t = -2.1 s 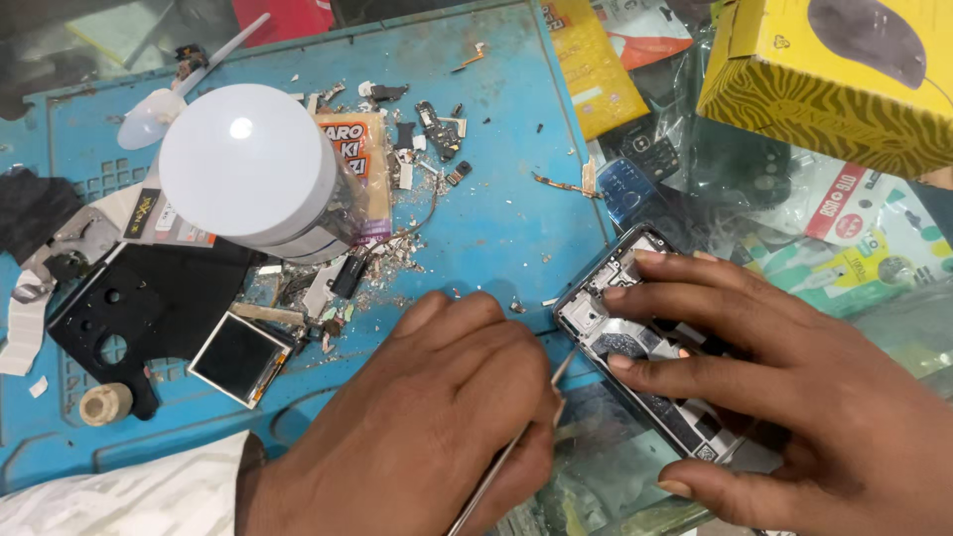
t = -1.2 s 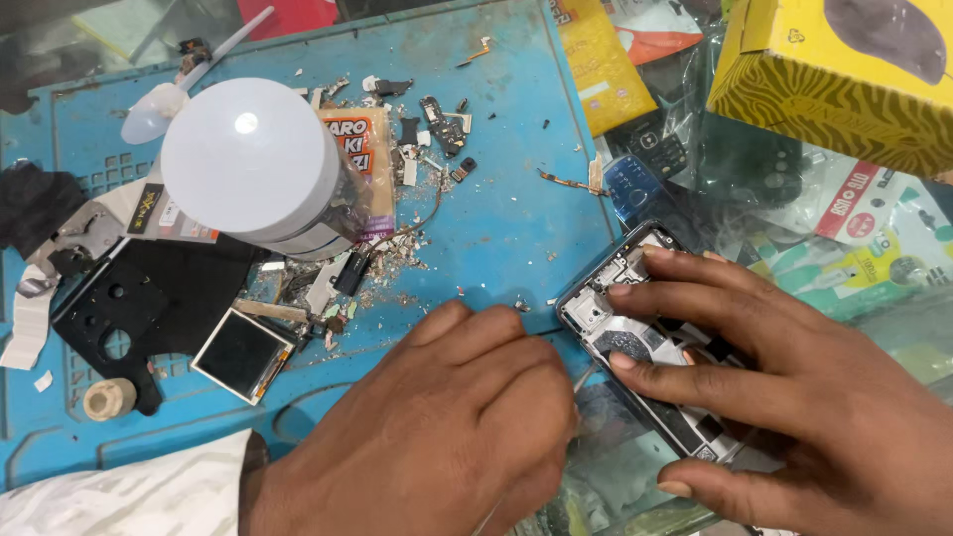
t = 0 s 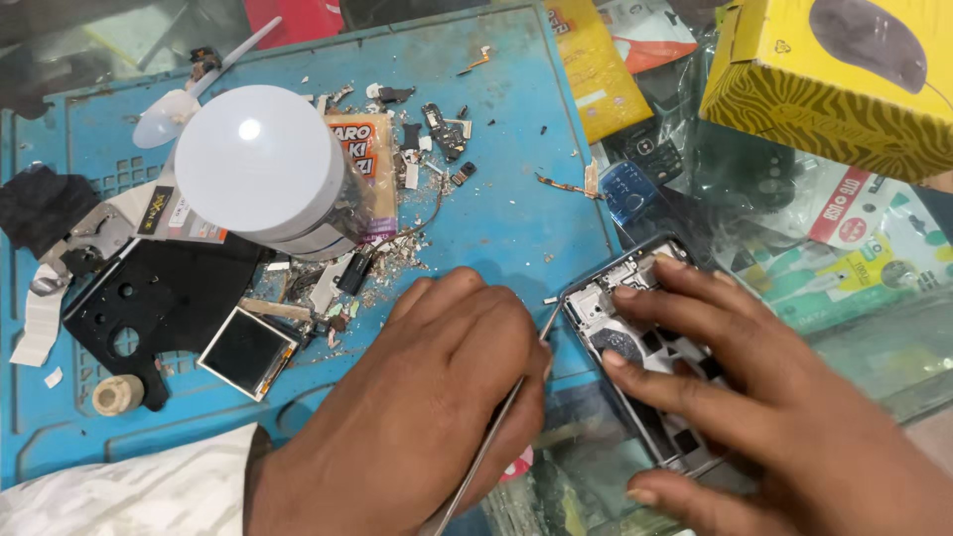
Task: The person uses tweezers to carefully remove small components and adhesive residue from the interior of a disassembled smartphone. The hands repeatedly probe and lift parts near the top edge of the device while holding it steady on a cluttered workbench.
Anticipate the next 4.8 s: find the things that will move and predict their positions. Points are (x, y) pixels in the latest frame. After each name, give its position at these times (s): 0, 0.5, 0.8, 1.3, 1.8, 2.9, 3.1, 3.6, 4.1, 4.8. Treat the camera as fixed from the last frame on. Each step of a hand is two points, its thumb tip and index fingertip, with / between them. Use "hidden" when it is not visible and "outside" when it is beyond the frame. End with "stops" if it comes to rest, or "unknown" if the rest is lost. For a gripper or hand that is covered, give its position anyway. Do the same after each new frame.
metal tweezers: (496, 421) (486, 425) (498, 422) (502, 461) (518, 454) (488, 378) (504, 395) (476, 362) (478, 359) (527, 390)
disassembled smartphone frame: (667, 362) (660, 409) (644, 411) (552, 400) (530, 411) (527, 408) (529, 405) (523, 408) (523, 408) (528, 401)
left hand: (540, 400)/(532, 372) (544, 396)/(544, 354) (546, 420)/(554, 366) (565, 442)/(539, 389) (600, 396)/(580, 366) (589, 328)/(556, 331) (597, 338)/(560, 323) (594, 320)/(564, 334) (593, 310)/(562, 326) (609, 330)/(596, 311)
right hand: (635, 489)/(602, 364) (690, 494)/(707, 375) (664, 528)/(629, 458) (542, 479)/(554, 460) (646, 431)/(691, 314) (647, 433)/(666, 333) (647, 435)/(664, 332) (644, 438)/(665, 330) (643, 437)/(663, 331) (645, 429)/(668, 333)

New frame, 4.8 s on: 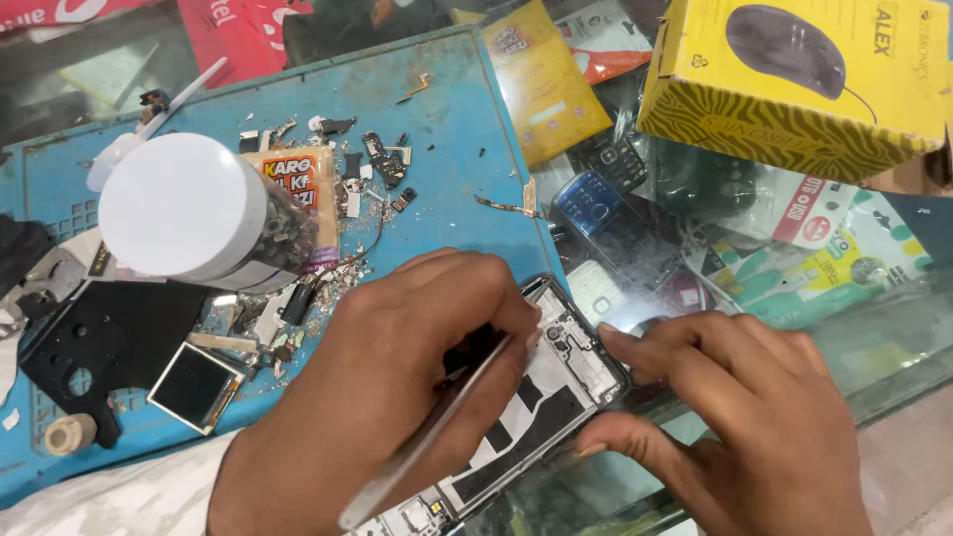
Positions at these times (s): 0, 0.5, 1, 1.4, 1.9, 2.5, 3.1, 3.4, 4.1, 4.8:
metal tweezers: (447, 414) (455, 406) (439, 376) (449, 378) (449, 378) (433, 374) (448, 386) (434, 377) (426, 370) (411, 363)
left hand: (528, 350)/(513, 332) (557, 334)/(522, 321) (551, 320)/(513, 310) (548, 315)/(526, 280) (538, 338)/(513, 332) (532, 335)/(496, 328) (549, 351)/(503, 341) (528, 338)/(492, 331) (528, 322)/(480, 321) (514, 322)/(471, 312)
right hand: (596, 441)/(616, 343) (578, 449)/(592, 365) stops

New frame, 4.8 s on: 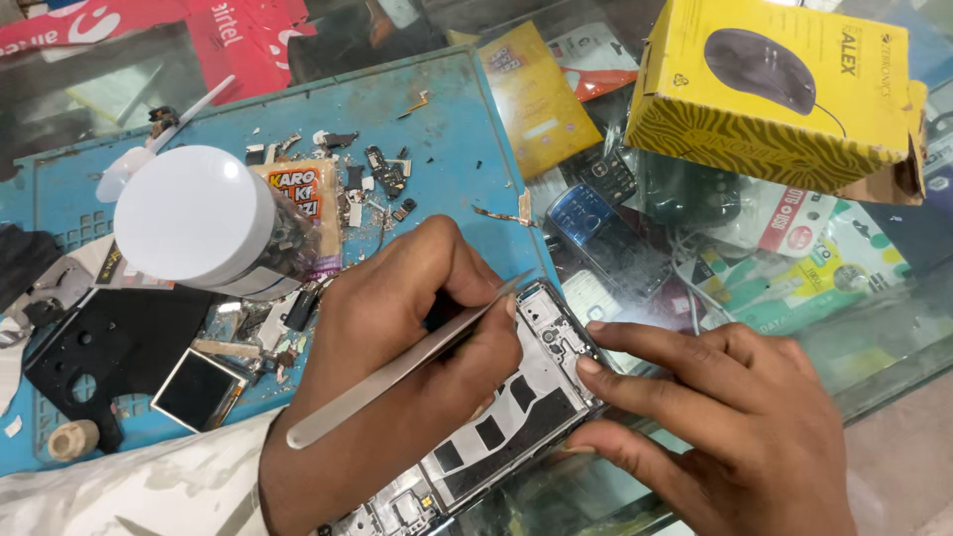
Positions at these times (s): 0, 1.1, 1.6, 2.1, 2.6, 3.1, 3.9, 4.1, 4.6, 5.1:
metal tweezers: (411, 359) (416, 362) (428, 378) (427, 362) (420, 365) (426, 369) (426, 383) (432, 377) (448, 421) (450, 423)
left hand: (509, 321)/(468, 310) (523, 319)/(480, 316) (526, 323)/(470, 317) (523, 319)/(483, 319) (520, 322)/(473, 321) (525, 320)/(487, 323) (531, 327)/(481, 323) (535, 327)/(487, 326) (549, 359)/(518, 349) (546, 360)/(509, 350)

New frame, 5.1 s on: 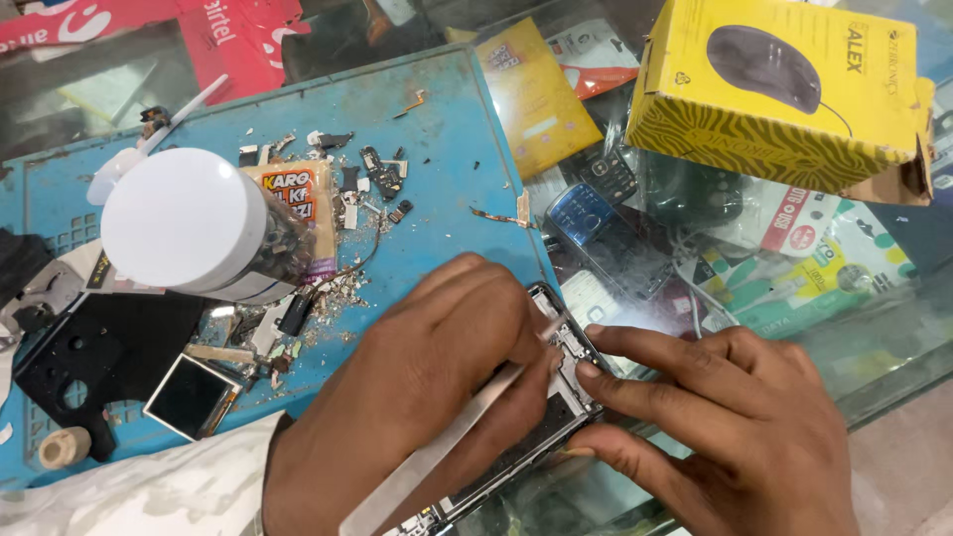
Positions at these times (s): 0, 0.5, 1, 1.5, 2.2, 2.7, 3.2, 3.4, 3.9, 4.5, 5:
metal tweezers: (451, 435) (458, 440) (469, 445) (455, 439) (464, 441) (470, 462) (469, 454) (469, 467) (474, 463) (445, 400) (455, 430)
left hand: (551, 369)/(513, 359) (567, 395)/(538, 375) (556, 403)/(544, 371) (549, 388)/(529, 362) (537, 412)/(529, 380) (552, 422)/(561, 389) (554, 424)/(549, 395) (556, 431)/(559, 404) (555, 430)/(543, 408) (533, 353)/(497, 343) (550, 385)/(528, 378)
right hand: (579, 443)/(590, 369) (581, 445)/(592, 370) (578, 445)/(590, 370) (579, 446)/(588, 369) (583, 440)/(597, 370) (607, 419)/(622, 367) (605, 421)/(624, 379) (605, 420)/(627, 385) (602, 417)/(630, 330) (606, 427)/(630, 400) (615, 425)/(634, 400)

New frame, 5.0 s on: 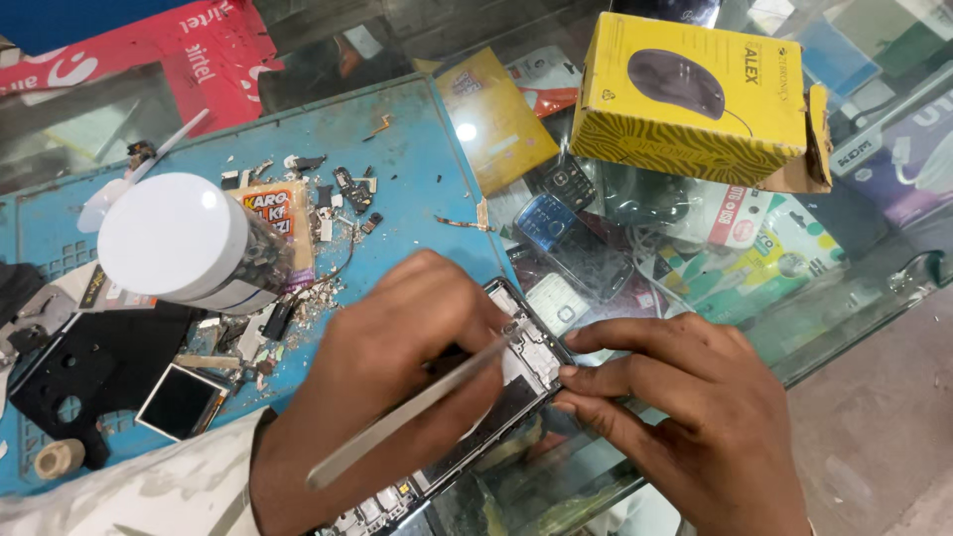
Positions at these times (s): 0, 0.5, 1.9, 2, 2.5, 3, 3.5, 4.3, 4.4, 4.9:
metal tweezers: (415, 405) (394, 360) (403, 373) (410, 378) (413, 399) (422, 387) (423, 393) (418, 386) (398, 365) (399, 359)
left hand: (499, 363)/(476, 355) (488, 330)/(455, 323) (485, 342)/(455, 331) (488, 348)/(455, 334) (492, 360)/(466, 342) (498, 354)/(469, 339) (501, 359)/(472, 345) (492, 354)/(466, 336) (484, 331)/(459, 320) (478, 325)/(452, 314)

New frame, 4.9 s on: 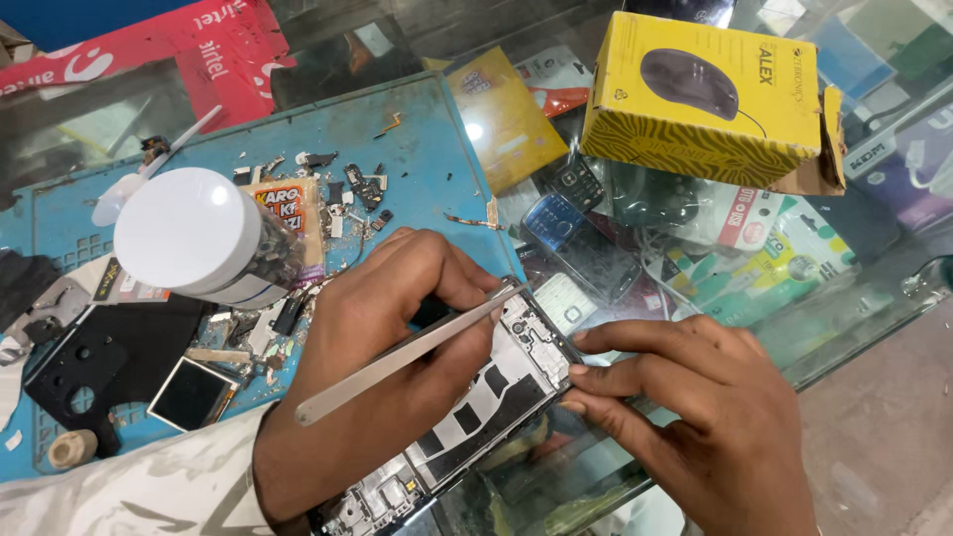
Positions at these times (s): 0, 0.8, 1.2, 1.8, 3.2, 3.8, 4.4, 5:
metal tweezers: (408, 354) (415, 365) (420, 367) (423, 370) (427, 369) (412, 351) (429, 378) (432, 397)
left hand: (488, 321)/(463, 310) (490, 330)/(462, 319) (496, 327)/(464, 319) (502, 331)/(468, 320) (504, 334)/(472, 327) (500, 325)/(469, 320) (509, 349)/(484, 330) (512, 360)/(496, 345)

